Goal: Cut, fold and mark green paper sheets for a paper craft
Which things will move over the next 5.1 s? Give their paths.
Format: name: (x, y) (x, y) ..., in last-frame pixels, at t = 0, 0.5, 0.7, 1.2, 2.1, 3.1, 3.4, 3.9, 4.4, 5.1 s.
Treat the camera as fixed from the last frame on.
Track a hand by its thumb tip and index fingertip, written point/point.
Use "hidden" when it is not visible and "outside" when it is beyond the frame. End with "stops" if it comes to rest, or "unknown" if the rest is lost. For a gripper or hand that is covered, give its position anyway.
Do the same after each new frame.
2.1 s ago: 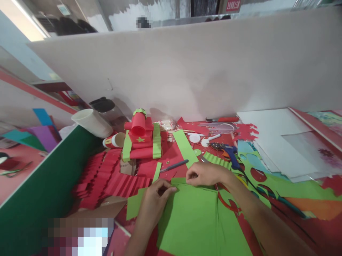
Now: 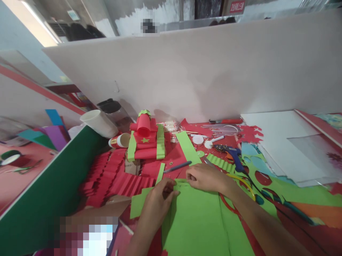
small green paper sheet: (194, 222) (194, 223) (191, 224) (196, 224) (196, 219) (197, 218) (199, 217) (197, 212) (197, 210) (197, 214)
blue-grey pen: (178, 167) (178, 167) (178, 167) (178, 167) (178, 167) (178, 167) (178, 167) (178, 167) (178, 167) (192, 149)
right hand: (192, 181)/(193, 184) (190, 185)/(193, 188) (188, 186)/(195, 190) (193, 188)/(194, 187) (192, 186)/(192, 183) (194, 183)/(192, 183) (194, 183)/(193, 183) (227, 151)/(227, 152) (200, 160)/(196, 156) (196, 159)/(189, 148)

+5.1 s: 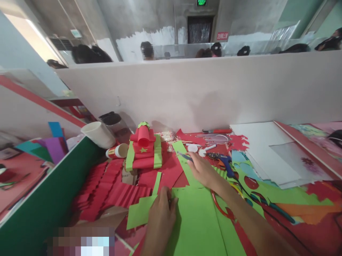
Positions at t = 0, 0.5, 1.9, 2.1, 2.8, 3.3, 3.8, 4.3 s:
blue-grey pen: (187, 158) (191, 163) (202, 156) (203, 155) (202, 156) (194, 167) (185, 183) (190, 185)
right hand: (190, 167)/(184, 157) (190, 166)/(188, 165) (196, 159)/(190, 153) (194, 157)/(194, 161) (198, 156)/(196, 156) (201, 174)/(192, 161) (185, 181)/(175, 174) (181, 187)/(179, 189)

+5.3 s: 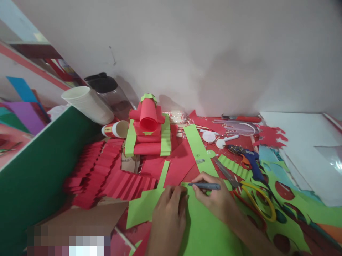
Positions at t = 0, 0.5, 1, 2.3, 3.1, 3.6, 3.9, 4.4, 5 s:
small green paper sheet: (207, 226) (207, 226) (207, 225) (211, 239) (207, 232) (210, 236) (209, 232) (208, 231) (212, 230)
blue-grey pen: (205, 186) (205, 186) (205, 185) (219, 186) (219, 186) (219, 186) (218, 183) (217, 183) (217, 187)
left hand: (183, 197)/(187, 196) (182, 196)/(187, 195) (182, 196)/(187, 195) (186, 200)/(184, 186) (187, 197)/(180, 175) (188, 197)/(183, 178) (188, 198)/(186, 178) (187, 196)/(184, 177) (184, 196)/(186, 179)
right hand: (195, 188)/(193, 189) (194, 189)/(193, 190) (194, 189)/(193, 188) (205, 189)/(203, 184) (204, 189)/(203, 183) (206, 190)/(204, 184) (205, 188)/(204, 183) (205, 188)/(203, 183) (205, 187)/(198, 180)

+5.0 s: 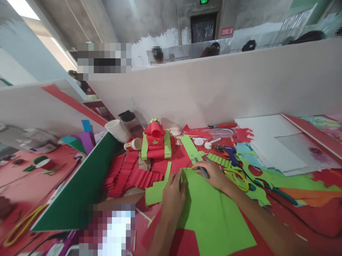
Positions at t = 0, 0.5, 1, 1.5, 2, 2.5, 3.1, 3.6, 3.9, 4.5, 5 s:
small green paper sheet: (203, 201) (204, 204) (203, 202) (206, 212) (206, 214) (207, 215) (204, 211) (203, 209) (202, 204) stops
blue-grey pen: (204, 171) (203, 174) (203, 173) (209, 177) (209, 181) (208, 184) (206, 180) (204, 179) (206, 178) (203, 178) (203, 175)
left hand: (182, 181)/(183, 170) (182, 179)/(183, 171) (180, 180)/(185, 179) (182, 183)/(184, 175) (181, 186)/(186, 178) (183, 186)/(185, 179) (185, 183)/(185, 180) (181, 193)/(180, 182) (180, 187)/(183, 179) (181, 187)/(182, 179) (181, 185)/(181, 176)
right hand: (196, 172)/(191, 169) (196, 174)/(189, 172) (195, 173)/(190, 171) (199, 179)/(199, 184) (199, 184)/(200, 186) (199, 188)/(200, 188) (197, 182)/(198, 183) (195, 181)/(196, 182) (196, 179)/(196, 180) (194, 180)/(195, 180) (194, 179)/(193, 173)

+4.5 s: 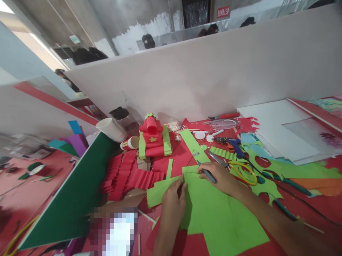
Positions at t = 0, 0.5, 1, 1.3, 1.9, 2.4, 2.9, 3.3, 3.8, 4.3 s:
small green paper sheet: (207, 202) (208, 202) (210, 210) (211, 212) (205, 209) (207, 209) (209, 210) (206, 208) (210, 214) (207, 211)
blue-grey pen: (208, 174) (207, 171) (210, 170) (210, 170) (209, 170) (210, 171) (210, 170) (212, 168) (208, 174) (207, 175)
left hand: (185, 185)/(185, 176) (184, 183)/(184, 173) (190, 185)/(191, 174) (191, 185)/(191, 174) (186, 184)/(190, 174) (185, 186)/(192, 175) (188, 185)/(193, 175) (187, 184)/(191, 174) (192, 185)/(194, 179) (189, 184)/(188, 185)
right hand: (198, 177)/(199, 177) (198, 176)/(196, 169) (201, 174)/(198, 171) (200, 174)/(198, 172) (199, 174)/(198, 172) (200, 175)/(199, 172) (200, 175)/(199, 170) (201, 174)/(200, 166) (200, 179)/(197, 173) (202, 181)/(201, 177)

